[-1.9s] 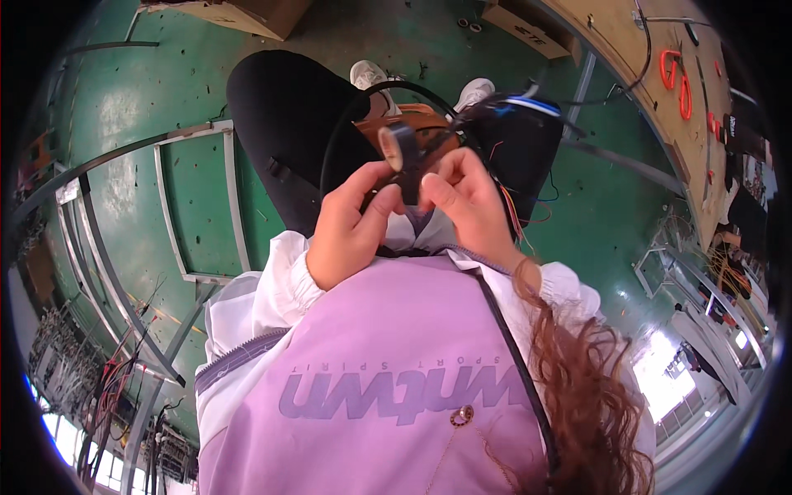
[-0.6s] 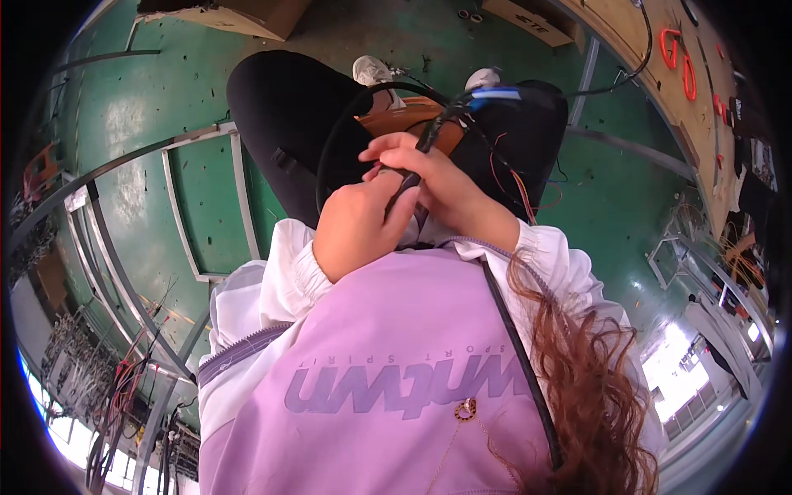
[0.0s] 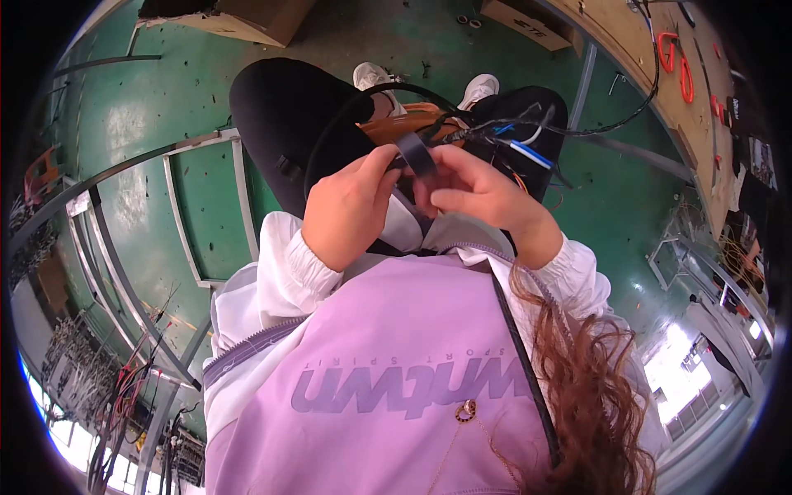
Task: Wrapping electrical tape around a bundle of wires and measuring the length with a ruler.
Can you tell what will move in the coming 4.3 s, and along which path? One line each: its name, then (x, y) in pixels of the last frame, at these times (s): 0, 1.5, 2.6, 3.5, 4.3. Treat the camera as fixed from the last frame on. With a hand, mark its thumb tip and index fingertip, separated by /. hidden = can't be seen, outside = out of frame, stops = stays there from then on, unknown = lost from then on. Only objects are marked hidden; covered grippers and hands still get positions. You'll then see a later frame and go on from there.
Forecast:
black wire harness with blue ends: (429, 134) (436, 9) (310, 140) (327, 63) (372, 76)
left hand: (395, 178)/(396, 159) (387, 44)/(367, 66) (355, 106)/(375, 105) (327, 77)/(324, 130) (355, 94)/(349, 152)

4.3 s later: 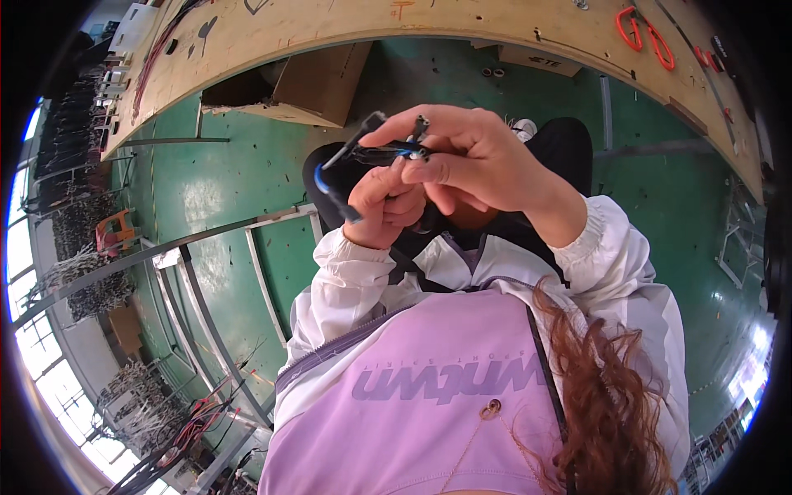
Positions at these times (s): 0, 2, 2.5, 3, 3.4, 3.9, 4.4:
black wire harness with blue ends: (377, 153) (77, 161) hidden hidden hidden hidden hidden
left hand: (394, 163)/(399, 206) (167, 205)/(180, 207) (77, 410)/(76, 397) unknown
right hand: (406, 172)/(374, 151) (240, 99)/(241, 96) unknown

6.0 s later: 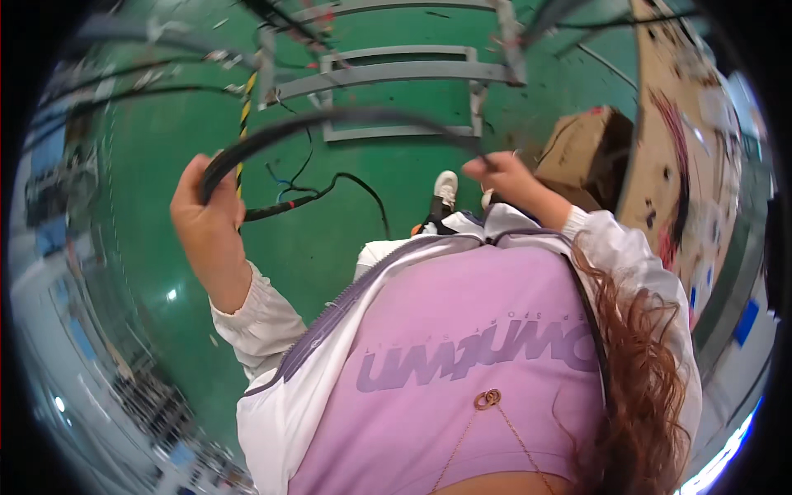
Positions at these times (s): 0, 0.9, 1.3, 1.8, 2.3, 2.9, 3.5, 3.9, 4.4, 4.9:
black wire harness with multicolored leads: (334, 115) (617, 344) (607, 370) (576, 377) (587, 369) (588, 392) (584, 391) (587, 394) (582, 397) (580, 400)
left hand: (230, 165)/(227, 159) (597, 292)/(590, 284) (604, 337)/(602, 328) (562, 344)/(563, 339) (584, 369)/(575, 365) (572, 430)/(582, 433) (594, 450)/(601, 452) (596, 429)/(598, 432) (551, 388)/(556, 381) (563, 397)/(561, 392)
right hand: (470, 174)/(478, 178) (596, 393)/(589, 386) (584, 408)/(587, 406) (583, 398)/(586, 391) (588, 384)/(588, 380) (550, 380)/(553, 383) (542, 375)/(539, 373) (532, 385)/(539, 393) (525, 370)/(533, 370) (520, 375)/(525, 377)

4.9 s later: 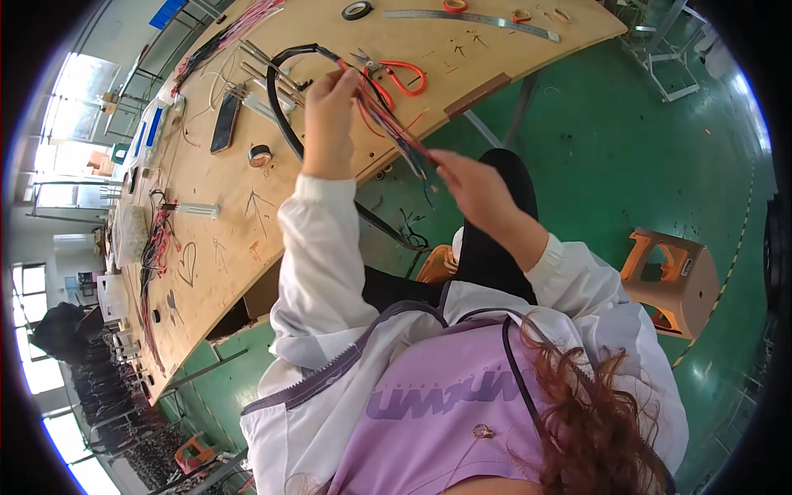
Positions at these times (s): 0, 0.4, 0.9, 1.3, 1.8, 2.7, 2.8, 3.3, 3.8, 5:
black wire harness with multicolored leads: (303, 49) (366, 130) (384, 143) (384, 142) (377, 134) (375, 133) (374, 132) (387, 136) (404, 123) (361, 99)
left hand: (352, 68)/(360, 74) (386, 168)/(404, 176) (410, 179)/(424, 178) (421, 201)/(440, 206) (434, 226)/(451, 227) (394, 170)/(406, 169) (396, 173)/(409, 173) (403, 165)/(414, 165) (408, 162)/(418, 164) (409, 170)/(421, 172)
right hand: (442, 171)/(434, 153) (467, 190)/(452, 188) (447, 236)/(441, 239) (469, 225)/(463, 227) (409, 183)/(409, 200) (411, 187)/(418, 201) (412, 187)/(419, 202) (420, 177)/(421, 188) (443, 150)/(446, 165) (385, 134)/(394, 146)

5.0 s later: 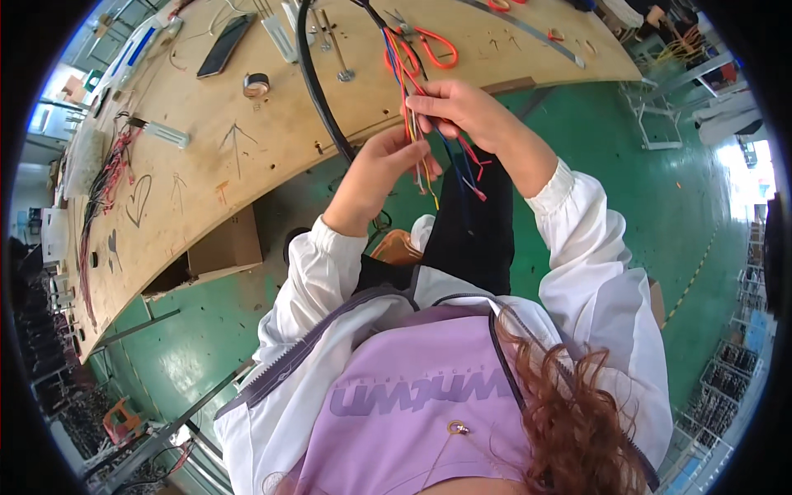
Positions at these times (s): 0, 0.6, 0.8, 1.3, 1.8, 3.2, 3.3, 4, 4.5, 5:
black wire harness with multicolored leads: (398, 59) (417, 79) (419, 81) (420, 88) (417, 101) (413, 122) (413, 123) (415, 122) (406, 121) (405, 119)
left hand: (426, 144)/(434, 149) (444, 165)/(447, 169) (443, 164)/(447, 167) (444, 166)/(451, 172) (422, 165)/(445, 177) (427, 209)/(427, 215) (426, 210)/(425, 216) (422, 215)/(417, 212) (395, 194)/(400, 171) (418, 175)/(426, 176)
right hand: (412, 102)/(414, 116) (427, 121)/(433, 133) (429, 128)/(435, 138) (437, 143)/(441, 156) (455, 156)/(427, 166) (436, 203)/(443, 213) (435, 204)/(444, 213) (425, 202)/(428, 219) (417, 205)/(439, 221) (424, 210)/(430, 233)

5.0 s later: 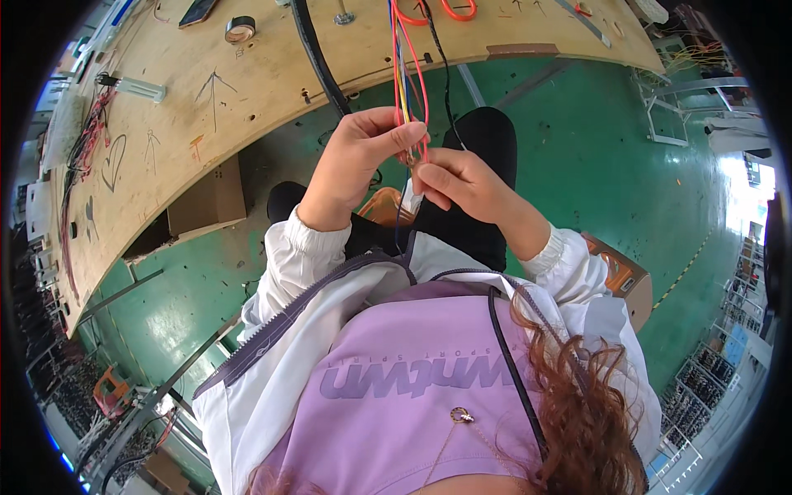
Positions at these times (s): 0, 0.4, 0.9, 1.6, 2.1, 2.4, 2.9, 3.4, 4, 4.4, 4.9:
black wire harness with multicolored leads: (406, 64) (406, 65) (400, 53) outside outside outside outside (420, 50) (421, 53) stops
steel ruler: (585, 21) (585, 21) (585, 21) outside outside (477, 59) (463, 72) (471, 84) (469, 86) stops
left hand: (417, 128)/(426, 130) (419, 129)/(430, 138) (424, 130)/(428, 144) (420, 133)/(425, 152) (437, 133)/(445, 144) (445, 131)/(456, 142) (452, 136)/(462, 145) (454, 124)/(467, 135) (455, 124)/(465, 143) (451, 124)/(466, 138) (448, 128)/(474, 135)
right hand: (420, 169)/(425, 196) (426, 175)/(436, 204) (421, 179)/(431, 198) (561, 10)/(570, 0) (569, 20)/(573, 19) (506, 173)/(508, 184) (494, 177)/(494, 189) (488, 173)/(485, 182) (482, 176)/(486, 187) (482, 174)/(481, 182) (481, 176)/(478, 183)

